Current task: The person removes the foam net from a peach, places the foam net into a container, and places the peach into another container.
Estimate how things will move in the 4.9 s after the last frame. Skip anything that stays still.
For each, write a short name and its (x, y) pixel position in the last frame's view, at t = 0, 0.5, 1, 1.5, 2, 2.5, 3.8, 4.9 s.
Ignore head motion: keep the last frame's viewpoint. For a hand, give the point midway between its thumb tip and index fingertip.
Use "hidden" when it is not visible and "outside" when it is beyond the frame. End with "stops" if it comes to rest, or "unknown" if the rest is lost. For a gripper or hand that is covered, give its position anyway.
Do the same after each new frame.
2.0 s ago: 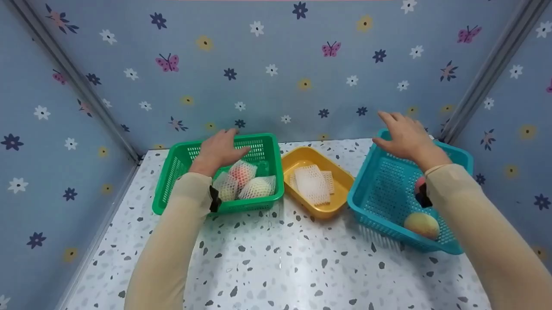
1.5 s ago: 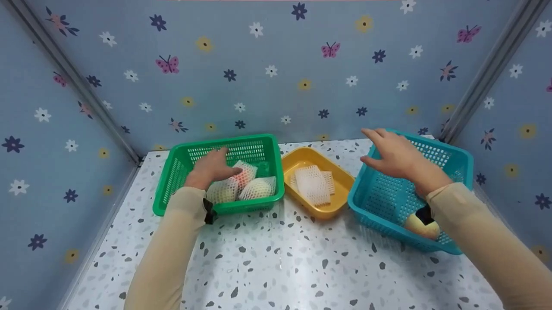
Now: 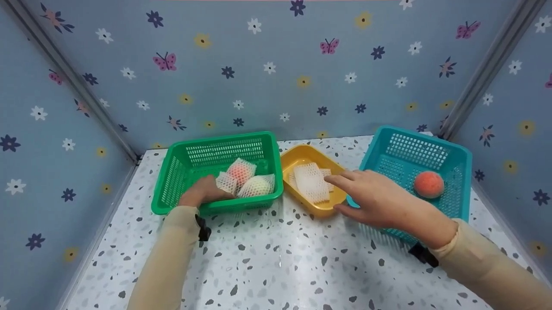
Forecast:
red-orange peach: (223, 189) (221, 180) (222, 172) (248, 195) (278, 212) (306, 221) (322, 230) (323, 232)
white foam net: (226, 183) (222, 178) (223, 169) (250, 191) (279, 208) (306, 218) (322, 229) (323, 233)
left hand: (221, 185) (216, 176) (222, 170) (248, 188) (279, 204) (306, 214) (322, 226) (323, 229)
right hand: (323, 191) (328, 193) (332, 199) (334, 203) (337, 204) (331, 209) (332, 217) (331, 223)

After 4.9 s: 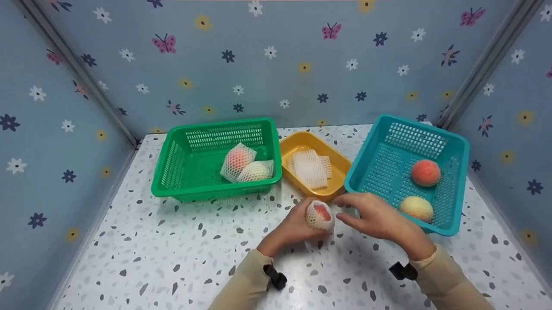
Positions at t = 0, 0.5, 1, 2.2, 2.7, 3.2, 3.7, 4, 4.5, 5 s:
red-orange peach: (319, 216) (319, 218) (316, 220) (314, 224) (316, 221) (318, 223) (314, 234) (303, 249) stops
white foam net: (319, 217) (319, 219) (315, 221) (314, 223) (316, 218) (319, 217) (325, 211) (326, 194) (319, 165) (315, 147)
left hand: (319, 214) (319, 215) (314, 215) (276, 202) (281, 203) (285, 205) stops
right hand: (327, 207) (326, 209) (316, 218) (311, 209) (315, 200) (321, 192) (331, 190) (336, 182) (333, 163) (324, 149)

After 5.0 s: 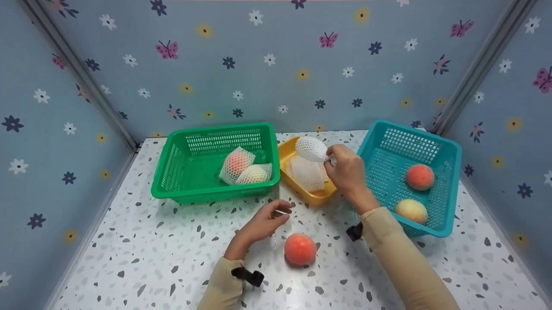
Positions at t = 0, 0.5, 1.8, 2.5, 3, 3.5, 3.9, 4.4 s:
white foam net: (312, 150) (307, 149) (305, 169) (305, 169) (305, 169) (310, 171) stops
left hand: (284, 207) (284, 207) (281, 210) (279, 207) (281, 206) (272, 205) (267, 211) (262, 214)
right hand: (321, 152) (312, 154) (304, 167) (300, 183) (302, 183) (300, 182) (290, 221) (281, 247)

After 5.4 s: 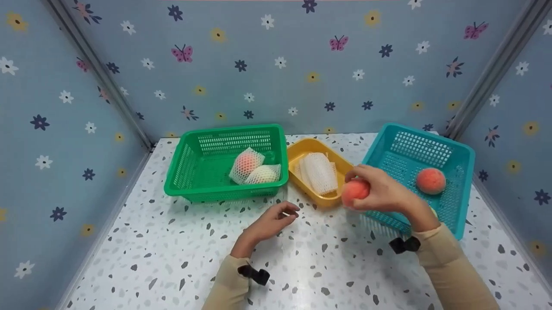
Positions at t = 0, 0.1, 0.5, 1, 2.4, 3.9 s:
red-orange peach: (356, 193) (364, 188) (388, 176) (395, 178) (400, 185) (400, 185)
left hand: (291, 209) (293, 208) (301, 208) (303, 208) (303, 213) (247, 138)
right hand: (342, 190) (351, 183) (372, 169) (380, 168) (386, 161) (352, 229)

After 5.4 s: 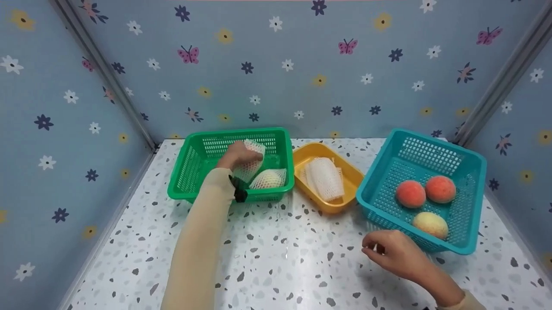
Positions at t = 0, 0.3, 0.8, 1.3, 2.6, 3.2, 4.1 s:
red-yellow peach: (249, 159) (251, 146) (265, 154) (304, 189) (323, 213) (323, 222) (325, 227)
white foam net: (249, 161) (251, 150) (267, 160) (306, 189) (325, 215) (324, 220) (326, 225)
left hand: (249, 149) (249, 138) (264, 149) (309, 186) (326, 204) (324, 206) (329, 211)
right hand: (355, 247) (351, 242) (346, 237) (352, 233) (357, 236) (355, 238) (355, 241)

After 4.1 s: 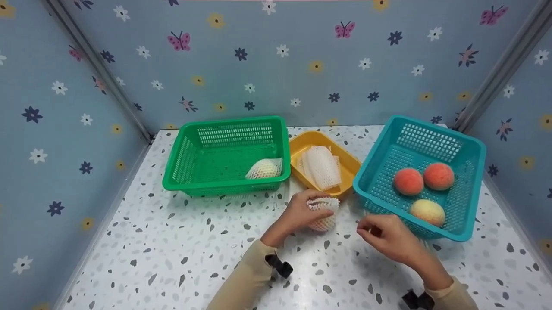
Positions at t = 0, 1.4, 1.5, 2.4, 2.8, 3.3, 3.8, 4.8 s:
red-yellow peach: (322, 216) (318, 219) (318, 219) (318, 219) (328, 217) (342, 220) (347, 218) (347, 218)
white foam net: (323, 214) (318, 219) (318, 219) (317, 218) (328, 216) (344, 210) (349, 178) (333, 135)
left hand: (325, 200) (293, 195) (290, 196) (277, 211) (291, 209) (305, 199) (308, 203) (302, 208)
right hand: (351, 230) (328, 218) (323, 217) (316, 208) (330, 201) (342, 187) (361, 167) (346, 138)

